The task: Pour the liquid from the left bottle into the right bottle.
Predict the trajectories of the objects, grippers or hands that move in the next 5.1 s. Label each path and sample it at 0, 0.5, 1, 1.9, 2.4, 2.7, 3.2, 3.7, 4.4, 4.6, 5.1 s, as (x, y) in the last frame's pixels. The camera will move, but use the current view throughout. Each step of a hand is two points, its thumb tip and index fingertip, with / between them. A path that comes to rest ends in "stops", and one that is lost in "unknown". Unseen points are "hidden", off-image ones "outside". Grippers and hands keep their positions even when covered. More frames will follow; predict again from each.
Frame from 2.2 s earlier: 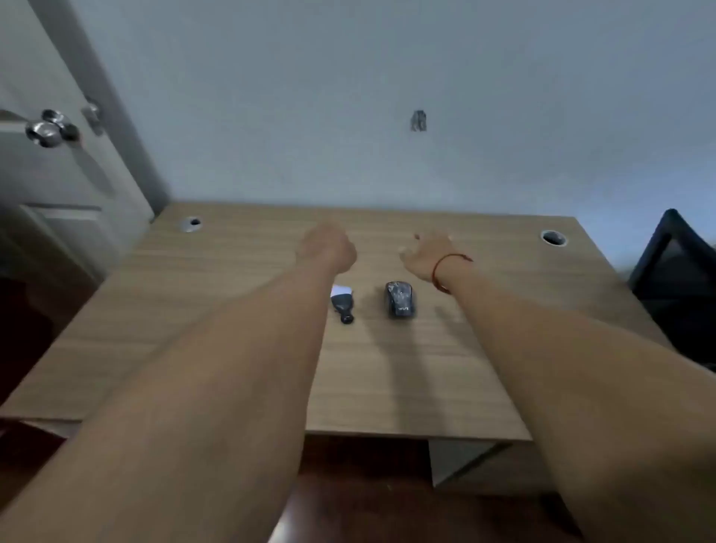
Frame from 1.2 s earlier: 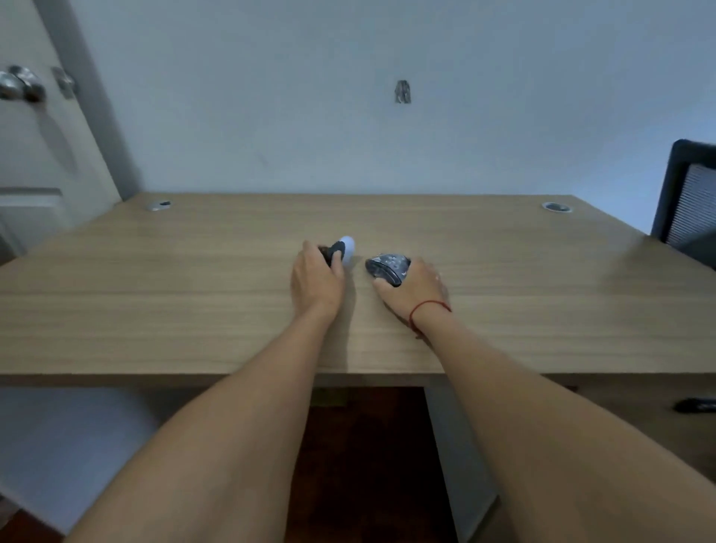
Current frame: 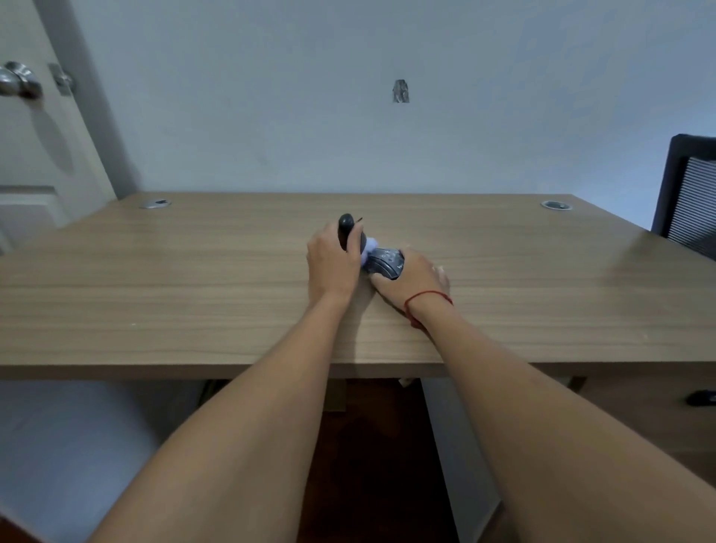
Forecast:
black-handled brush with white bristles: (359, 241) (369, 245) (354, 252) (356, 255) (359, 252) (368, 242) (348, 248) (364, 240) (344, 237) (353, 234) (339, 245)
left hand: (356, 222)/(348, 242) (363, 226)/(356, 243) (351, 232)/(341, 245) (352, 232)/(349, 258) (359, 227)/(351, 253) (360, 223)/(353, 238) (342, 226)/(332, 237) (355, 223)/(350, 239) (335, 216)/(331, 235) (345, 216)/(341, 235) (341, 228)/(333, 243)
right hand: (371, 272)/(388, 264) (372, 272)/(390, 261) (378, 261)/(392, 262) (386, 253)/(393, 258) (370, 259)/(391, 260) (362, 270)/(389, 260) (372, 271)/(398, 251) (380, 273)/(397, 244) (376, 251)/(422, 251) (367, 258)/(407, 257) (380, 263)/(412, 245)

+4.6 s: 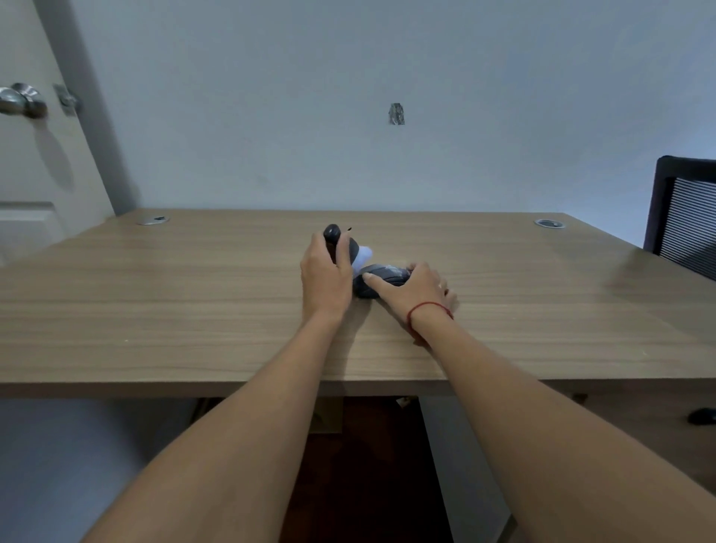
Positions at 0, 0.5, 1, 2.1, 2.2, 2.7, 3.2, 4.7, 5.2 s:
black-handled brush with white bristles: (349, 249) (335, 260) (351, 251) (357, 253) (359, 254) (359, 265) (360, 257) (356, 266) (363, 256)
left hand: (341, 232)/(337, 250) (337, 243)/(329, 258) (346, 233)/(342, 251) (356, 243)/(348, 255) (357, 240)/(352, 254) (362, 250)/(356, 263) (357, 241)/(350, 257) (364, 249)/(352, 275) (362, 239)/(352, 260)
right hand: (363, 273)/(403, 272) (376, 278)/(407, 260) (359, 279)/(390, 279) (358, 285)/(386, 267) (355, 285)/(389, 264) (364, 287)/(387, 272) (366, 291)/(387, 286) (383, 269)/(386, 272) (366, 289)/(382, 286)

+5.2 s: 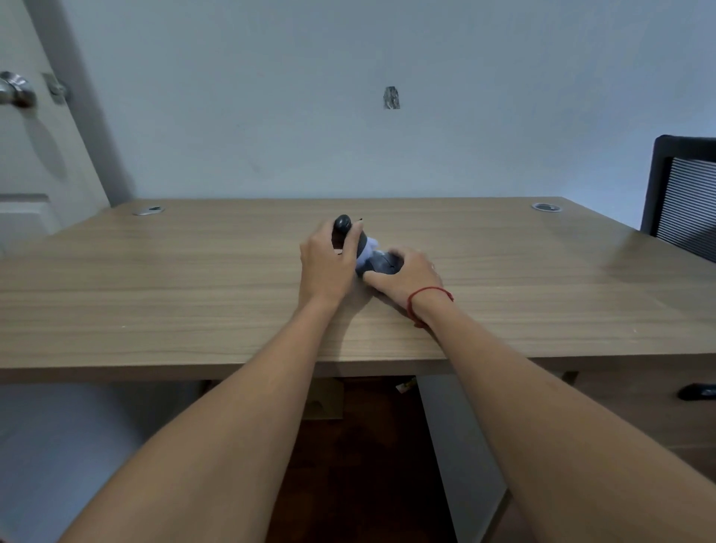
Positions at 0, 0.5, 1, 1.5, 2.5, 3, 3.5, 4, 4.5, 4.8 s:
black-handled brush with white bristles: (357, 240) (348, 243) (348, 239) (354, 246) (365, 237) (369, 242) (365, 235) (372, 246) (372, 238) (369, 239)
dark gray computer mouse: (383, 264) (383, 268) (387, 270) (391, 262) (393, 266) (388, 268) (379, 271) (379, 280) (379, 273) (379, 273)
left hand: (355, 223)/(346, 244) (347, 223)/(339, 239) (344, 218)/(337, 235) (351, 227)/(342, 248) (366, 211)/(354, 238) (369, 215)/(357, 240) (374, 220)/(365, 241) (384, 223)/(376, 235) (384, 224)/(373, 240) (379, 223)/(366, 242)
right hand: (360, 273)/(376, 270) (380, 277)/(381, 254) (395, 258)/(406, 244) (362, 272)/(383, 256) (365, 283)/(392, 256) (361, 281)/(404, 240) (357, 287)/(397, 241) stops

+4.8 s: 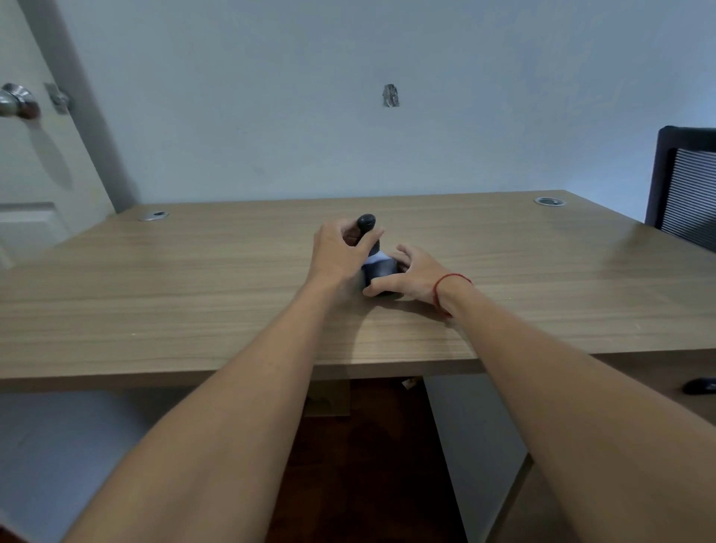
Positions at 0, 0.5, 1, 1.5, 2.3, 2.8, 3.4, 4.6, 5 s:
black-handled brush with white bristles: (371, 242) (353, 249) (360, 250) (349, 255) (343, 250) (374, 249) (354, 244) (351, 248) (348, 257)
left hand: (381, 226)/(368, 245) (354, 237)/(349, 252) (353, 222)/(345, 256) (343, 229)/(341, 254) (339, 225)/(339, 251) (385, 230)/(374, 238) (362, 239)/(354, 251) (355, 233)/(349, 252) (345, 234)/(340, 258)
right hand: (362, 291)/(398, 246) (384, 267)/(387, 254) (386, 258)/(379, 257) (378, 259)/(375, 259) (372, 265)/(374, 262) (366, 284)/(404, 245) (365, 284)/(399, 247) (361, 286)/(384, 252) (354, 283)/(372, 266)

